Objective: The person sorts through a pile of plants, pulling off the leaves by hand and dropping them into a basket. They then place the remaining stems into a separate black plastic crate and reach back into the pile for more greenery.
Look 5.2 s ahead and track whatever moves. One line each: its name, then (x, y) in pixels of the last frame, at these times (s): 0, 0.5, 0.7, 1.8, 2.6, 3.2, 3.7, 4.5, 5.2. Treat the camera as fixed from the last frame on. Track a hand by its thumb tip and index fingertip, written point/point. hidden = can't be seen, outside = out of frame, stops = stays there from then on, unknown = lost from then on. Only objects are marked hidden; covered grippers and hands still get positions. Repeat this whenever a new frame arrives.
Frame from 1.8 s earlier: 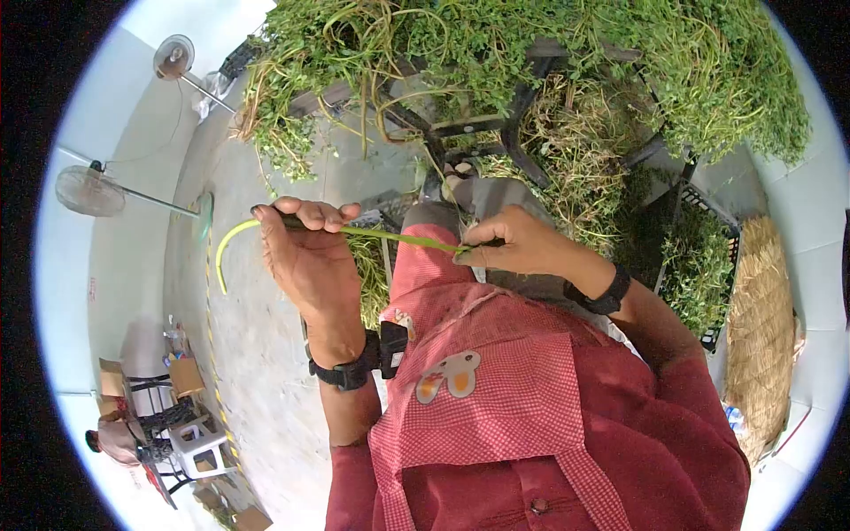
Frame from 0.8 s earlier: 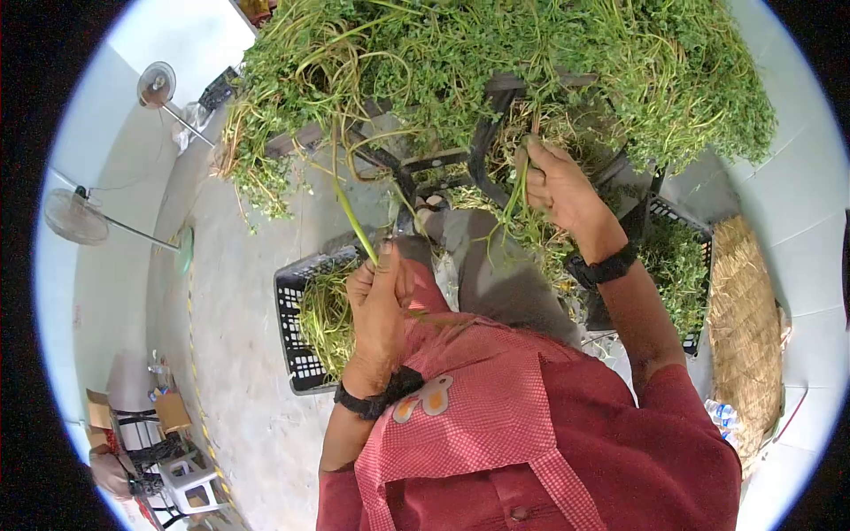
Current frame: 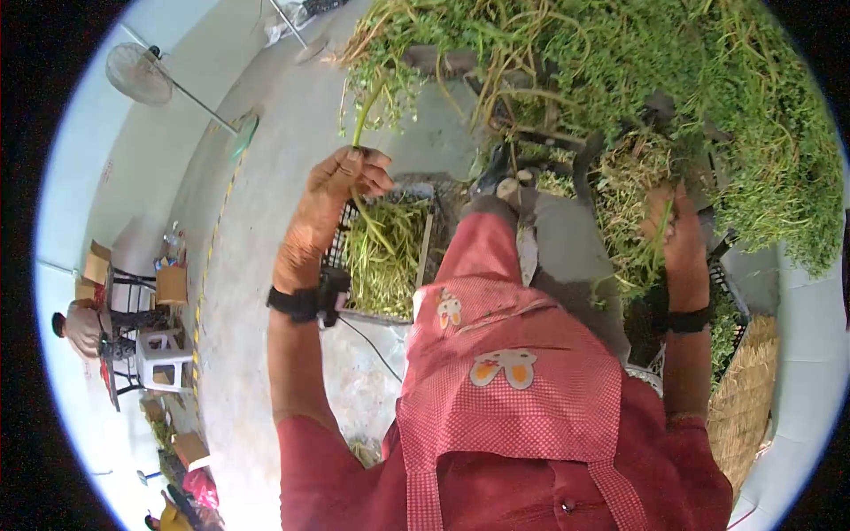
thin leafy green sprigs: (660, 235) (647, 230) (632, 224) (609, 216) (551, 219) (540, 229) (543, 224) (526, 254) (554, 258)
left hand: (357, 151)/(382, 161) (347, 209)/(342, 201) (388, 204)/(394, 201) (604, 219)/(590, 199) (553, 200)/(560, 201) (526, 183)/(546, 186) (534, 186)/(547, 186) (507, 179)/(526, 186) (514, 171)/(524, 193)
right hand: (682, 183)/(668, 197) (658, 180)/(642, 190) (639, 154)/(632, 175) (631, 154)/(614, 175) (599, 185)/(573, 196) (598, 202)/(580, 205) (566, 231)/(577, 228) (760, 304)/(757, 312) (644, 267)/(640, 242)

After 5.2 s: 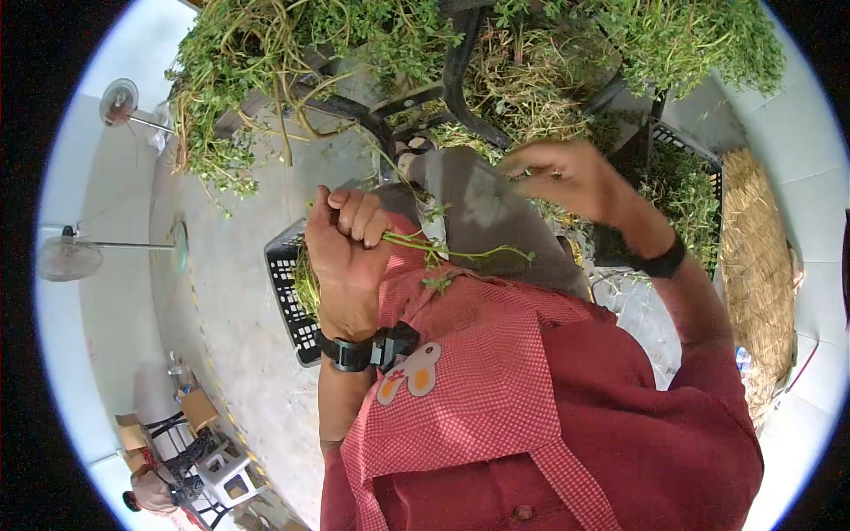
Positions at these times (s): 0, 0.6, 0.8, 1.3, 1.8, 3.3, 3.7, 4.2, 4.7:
thin leafy green sprigs: (409, 243) (420, 244) (418, 252) (419, 255) (417, 251) (438, 217) (358, 211) (359, 201) (388, 188)
right hand: (523, 192)/(506, 166) (472, 176)/(467, 163) (471, 192)/(458, 193) (439, 259)/(441, 264) (431, 251)/(445, 261) (508, 172)/(508, 178) (652, 155)/(658, 156) (654, 212)/(658, 201) (641, 249)/(640, 235)

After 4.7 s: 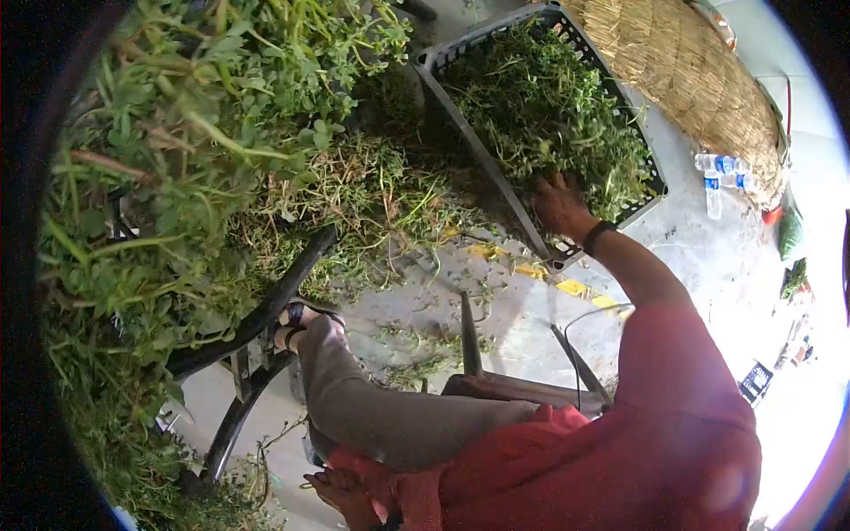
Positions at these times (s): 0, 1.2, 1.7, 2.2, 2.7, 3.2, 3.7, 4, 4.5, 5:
thin leafy green sprigs: (325, 483) outside outside outside hidden hidden hidden hidden hidden hidden
curved yellowish plant stems: hidden hidden hidden (248, 485) (248, 485) (267, 529) outside outside outside outside
yellow-green stalk with wilted leaves: hidden hidden hidden hidden hidden (301, 498) outside outside outside outside
left hand: (300, 479)/(322, 481) outside/(276, 521) outside outside/(329, 527) (343, 506)/(341, 495) (330, 506)/(324, 494) outside outside outside outside
right hand: (546, 215)/(533, 199) (545, 215)/(532, 168) (449, 257)/(440, 248) (380, 528)/(375, 517) (289, 470)/(274, 444) (314, 503)/(319, 494) (352, 526)/(358, 521) outside outside outside

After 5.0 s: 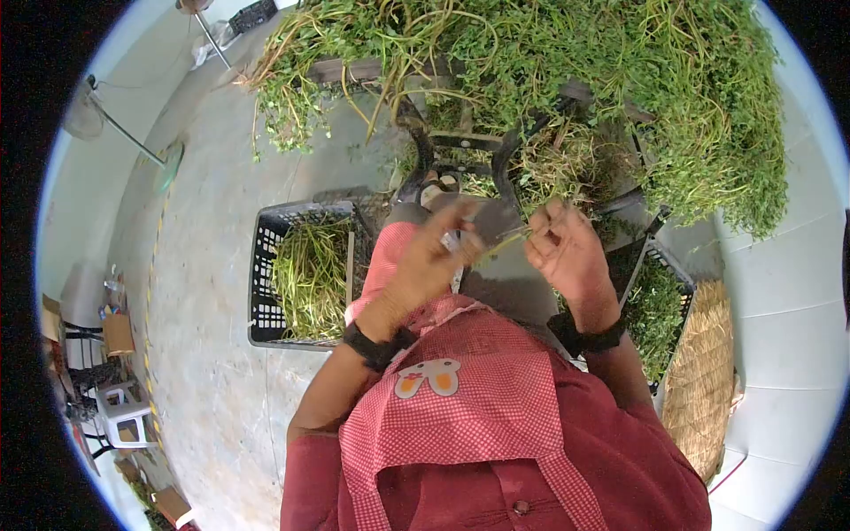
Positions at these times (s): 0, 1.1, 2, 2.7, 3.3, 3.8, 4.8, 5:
yellow-green stalk with wilted leaves: (505, 240) (415, 236) (425, 233) (424, 227) (426, 239) (428, 227) (406, 208) (409, 211)
left hand: (467, 231)/(465, 202) (397, 215)/(418, 215) (413, 216)/(430, 214) (441, 232)/(452, 228) (399, 207)/(419, 202) (414, 196)/(437, 194) (409, 206)/(427, 205) (417, 215)/(434, 211)
right hand: (575, 203)/(558, 214) (477, 261)/(466, 249) (470, 280)/(461, 281) (477, 259)/(474, 265) (476, 288)/(464, 302) (470, 266)/(457, 278) (477, 269)/(464, 284) (473, 275)/(464, 286)

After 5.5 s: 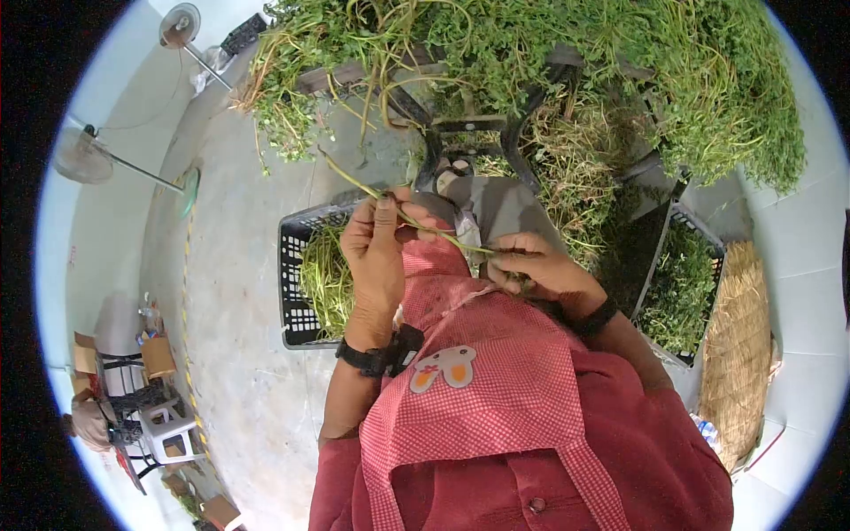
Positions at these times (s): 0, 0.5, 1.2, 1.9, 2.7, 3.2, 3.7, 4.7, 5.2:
yellow-green stalk with wilted leaves: (405, 218) (478, 236) (488, 241) (439, 286) (315, 277) hidden hidden hidden hidden
branching leafy green stalk: hidden hidden hidden hidden hidden hidden hidden outside (514, 7)
left hand: (384, 200)/(406, 192) (472, 258)/(486, 264) (483, 255)/(505, 278) (433, 243)/(442, 258) (295, 268)/(299, 263) (354, 260)/(364, 258) (359, 260)/(367, 256) (387, 253)/(392, 252) (417, 236)/(423, 239)
right hand: (491, 260)/(479, 269) (521, 223)/(524, 219) (508, 212)/(498, 209) (562, 203)/(563, 202) (607, 157)/(602, 154) outside outside outside (538, 24)/(540, 43)

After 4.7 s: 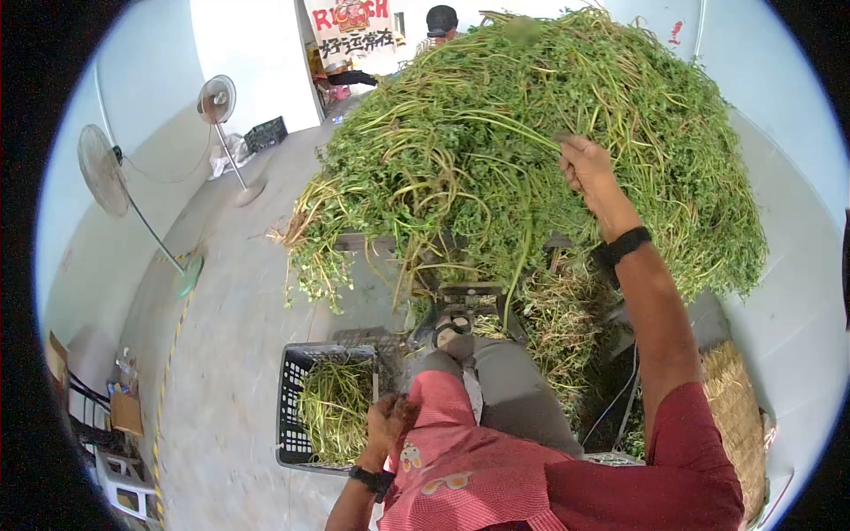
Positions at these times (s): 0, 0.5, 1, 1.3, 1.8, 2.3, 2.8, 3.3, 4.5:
branching leafy green stalk: (531, 137) (524, 204) (535, 217) (567, 232) (528, 311) (471, 381) (457, 423) (455, 410) (479, 407)
short leafy green sprig: hidden hidden hidden hidden hidden hidden (490, 275) (476, 384) (532, 372)
left hand: (402, 401)/(405, 401) (433, 392)/(436, 394) (469, 389)/(469, 387) (479, 392)/(478, 390) (552, 378)/(582, 351) (446, 356)/(479, 386) (441, 381)/(461, 401) (477, 392)/(482, 389) (489, 389)/(496, 390)
right hand: (564, 146)/(555, 139) (542, 222)/(540, 235) (537, 239)/(540, 259) (576, 255)/(575, 271) (559, 394)/(558, 400) (545, 361)/(546, 329) (507, 279)/(515, 279) (486, 401)/(488, 392) (552, 349)/(539, 359)

